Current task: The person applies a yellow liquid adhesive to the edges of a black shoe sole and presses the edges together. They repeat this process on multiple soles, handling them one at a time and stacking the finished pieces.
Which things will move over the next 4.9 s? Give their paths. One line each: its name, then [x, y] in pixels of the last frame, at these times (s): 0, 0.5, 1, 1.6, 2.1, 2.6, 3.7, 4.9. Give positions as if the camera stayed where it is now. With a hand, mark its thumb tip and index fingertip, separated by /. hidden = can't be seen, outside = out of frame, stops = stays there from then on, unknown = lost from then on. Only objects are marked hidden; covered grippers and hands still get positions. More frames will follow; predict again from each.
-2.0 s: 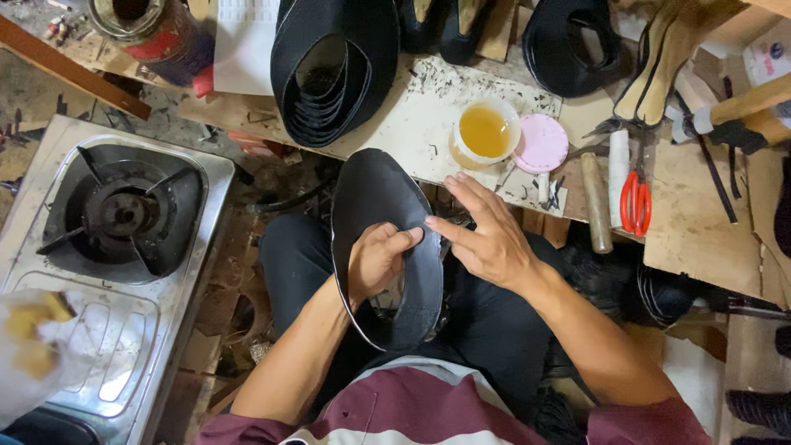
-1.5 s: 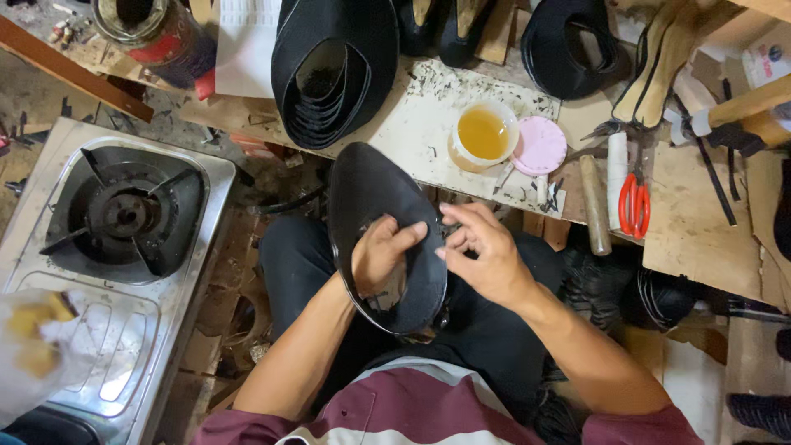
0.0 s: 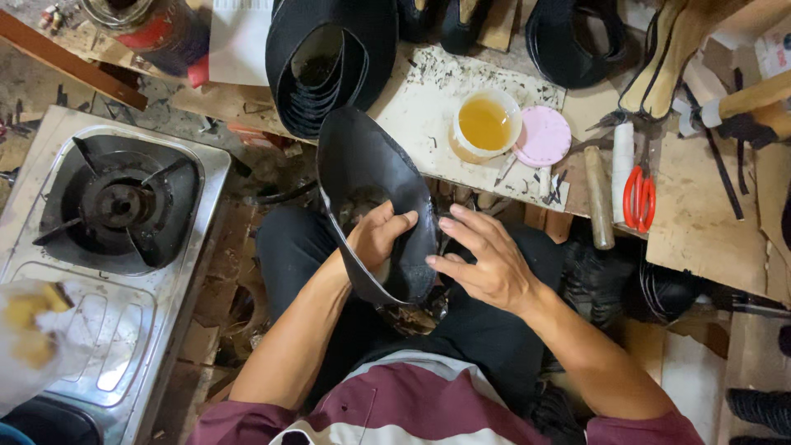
black shoe upper: [374, 200] [349, 215] [379, 227] [507, 275] [596, 322] [537, 258] [541, 265] hidden
left hand: [414, 216]/[429, 211] [402, 200]/[412, 197] [439, 213]/[440, 215] [520, 319]/[515, 314] [506, 267]/[508, 259] [496, 275]/[502, 275] [517, 285]/[524, 281] [301, 143]/[289, 136]
right hand: [443, 261]/[427, 258] [439, 295]/[470, 243] [442, 310]/[501, 263] [543, 319]/[603, 273] [604, 353]/[663, 336] [549, 268]/[577, 276] [546, 251]/[564, 249] [563, 277]/[575, 255]

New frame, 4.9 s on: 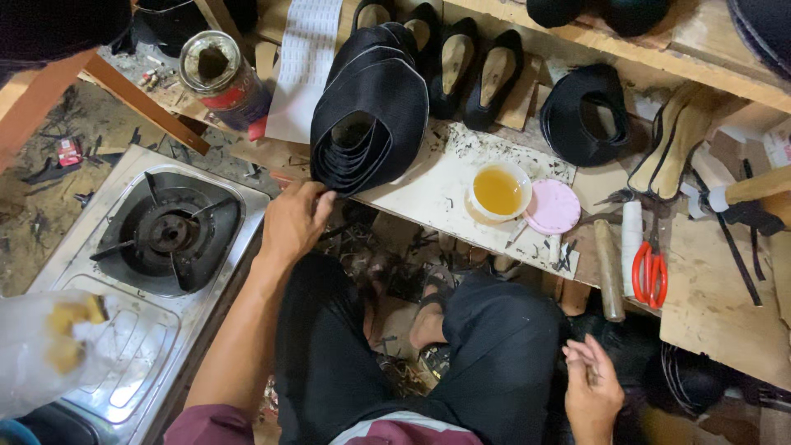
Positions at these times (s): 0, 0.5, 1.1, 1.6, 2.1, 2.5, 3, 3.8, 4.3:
black shoe upper: [368, 126] [348, 166] [407, 339] [367, 332] [365, 345] [354, 330] [347, 311] [371, 274] [383, 282]
left hand: [333, 194]/[324, 187] [322, 227]/[320, 219] [425, 303]/[426, 301] [451, 319]/[438, 318] [429, 315]/[427, 306] [426, 328]/[427, 317] [406, 308]/[414, 282] [417, 296]/[432, 266] [423, 305]/[441, 278]
right hand: [572, 345]/[586, 324] [543, 349]/[552, 328] [461, 312]/[468, 283] [462, 319]/[471, 284] [468, 321]/[471, 292] [454, 318]/[457, 294] [477, 241]/[498, 220] [468, 308]/[438, 286] [470, 314]/[436, 299]

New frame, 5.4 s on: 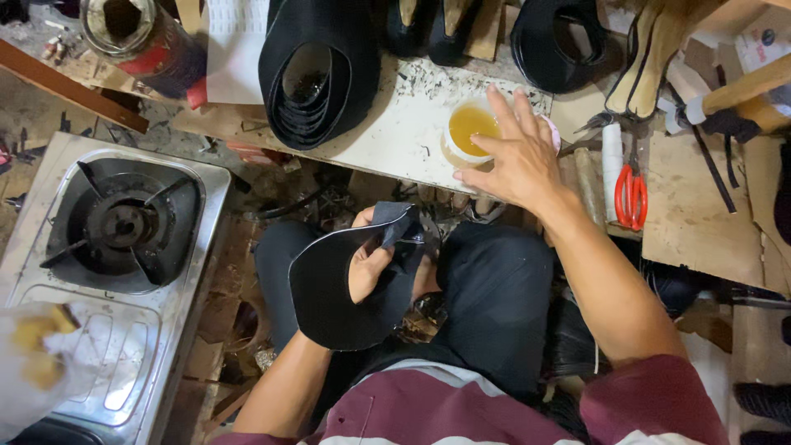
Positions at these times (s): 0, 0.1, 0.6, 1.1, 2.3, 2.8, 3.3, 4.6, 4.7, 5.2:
black shoe upper: [356, 278] [346, 278] [351, 280] [383, 282] [377, 264] [393, 273] [428, 300] [343, 288] [347, 281] [360, 270]
left hand: [390, 247]/[393, 213] [384, 242]/[388, 216] [403, 241]/[406, 209] [422, 243]/[416, 211] [389, 224]/[380, 188] [398, 236]/[384, 215] [409, 252]/[406, 241] [387, 233]/[409, 249] [387, 228]/[409, 242] [407, 234]/[422, 241]
right hand: [463, 176]/[476, 137] [468, 171]/[481, 141] [445, 257]/[416, 238] [448, 275]/[423, 258] [456, 247]/[449, 219] [413, 256]/[419, 220] [420, 248]/[432, 204] [468, 157]/[487, 158] [467, 181]/[478, 180] [443, 246]/[422, 227]

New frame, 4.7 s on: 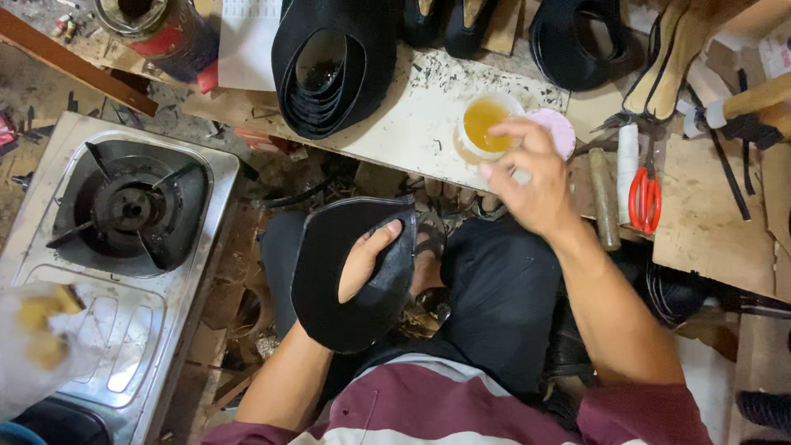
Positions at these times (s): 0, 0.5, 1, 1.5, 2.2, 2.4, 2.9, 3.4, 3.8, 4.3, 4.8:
black shoe upper: [353, 274] [368, 264] [380, 266] [400, 267] [342, 279] [328, 280] [382, 295] [401, 288] [356, 296] [382, 297] [389, 255]
left hand: [396, 223]/[418, 237] [417, 229]/[432, 237] [412, 226]/[429, 228] [408, 219]/[423, 218] [383, 229]/[390, 227] [393, 224]/[403, 224] [408, 221]/[417, 218] [400, 208]/[405, 200] [381, 205]/[393, 203] [394, 198]/[395, 199] [370, 177]/[384, 166]
right hand: [479, 177]/[491, 177] [452, 243]/[432, 223] [458, 254]/[435, 240] [462, 255]/[433, 241] [480, 159]/[494, 137] [460, 219]/[459, 203] [462, 252]/[435, 239] [464, 245]/[440, 235] [488, 162]/[497, 151] [449, 242]/[423, 229] [483, 185]/[479, 164]

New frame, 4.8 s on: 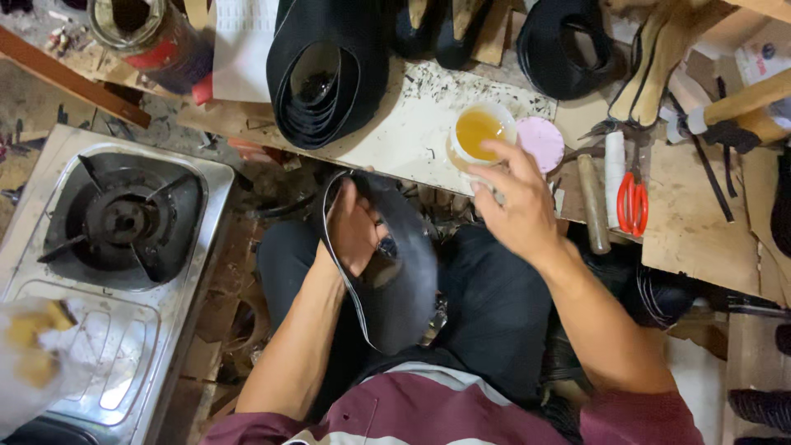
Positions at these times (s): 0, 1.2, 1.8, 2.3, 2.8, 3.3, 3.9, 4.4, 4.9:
black shoe upper: [386, 262] [388, 264] [364, 270] [382, 267] [373, 267] [369, 266] [365, 264] [355, 264] [344, 258]
left hand: [366, 186]/[379, 175] [382, 200]/[394, 188] [387, 223]/[384, 236] [407, 231]/[417, 227] [396, 227]/[410, 213] [401, 234]/[409, 234] [403, 241]/[387, 265] [398, 247]/[396, 262] [390, 237]/[408, 242]
right hand: [477, 191]/[472, 171] [435, 248]/[428, 200] [469, 162]/[483, 142] [455, 241]/[429, 226] [455, 253]/[434, 246] [473, 189]/[476, 161] [440, 266]/[434, 233] [449, 266]/[425, 255] [448, 270]/[437, 248]

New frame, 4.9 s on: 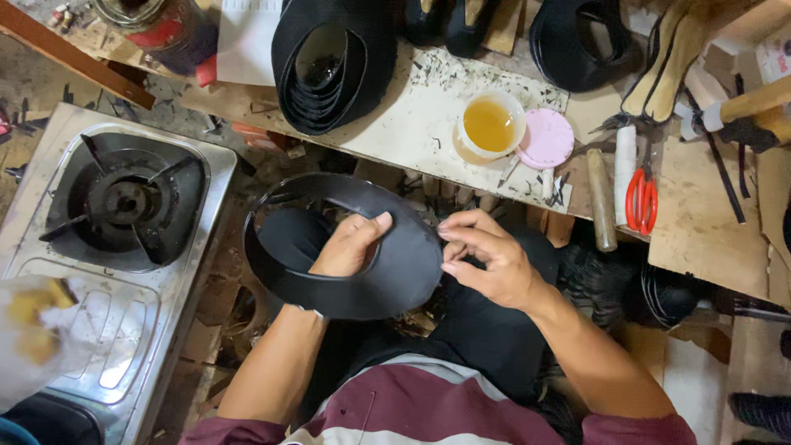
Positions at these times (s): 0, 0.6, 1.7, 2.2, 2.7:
black shoe upper: [345, 247] [331, 251] [341, 253] [353, 263] [364, 254]
left hand: [392, 228]/[410, 233] [387, 237]/[403, 238] [396, 227]/[414, 234] [370, 211]/[382, 248] [379, 218]/[388, 228]
right hand: [449, 263]/[439, 240] [468, 222]/[460, 203] [450, 258]/[435, 254] [475, 179]/[471, 150] [475, 182]/[482, 177]

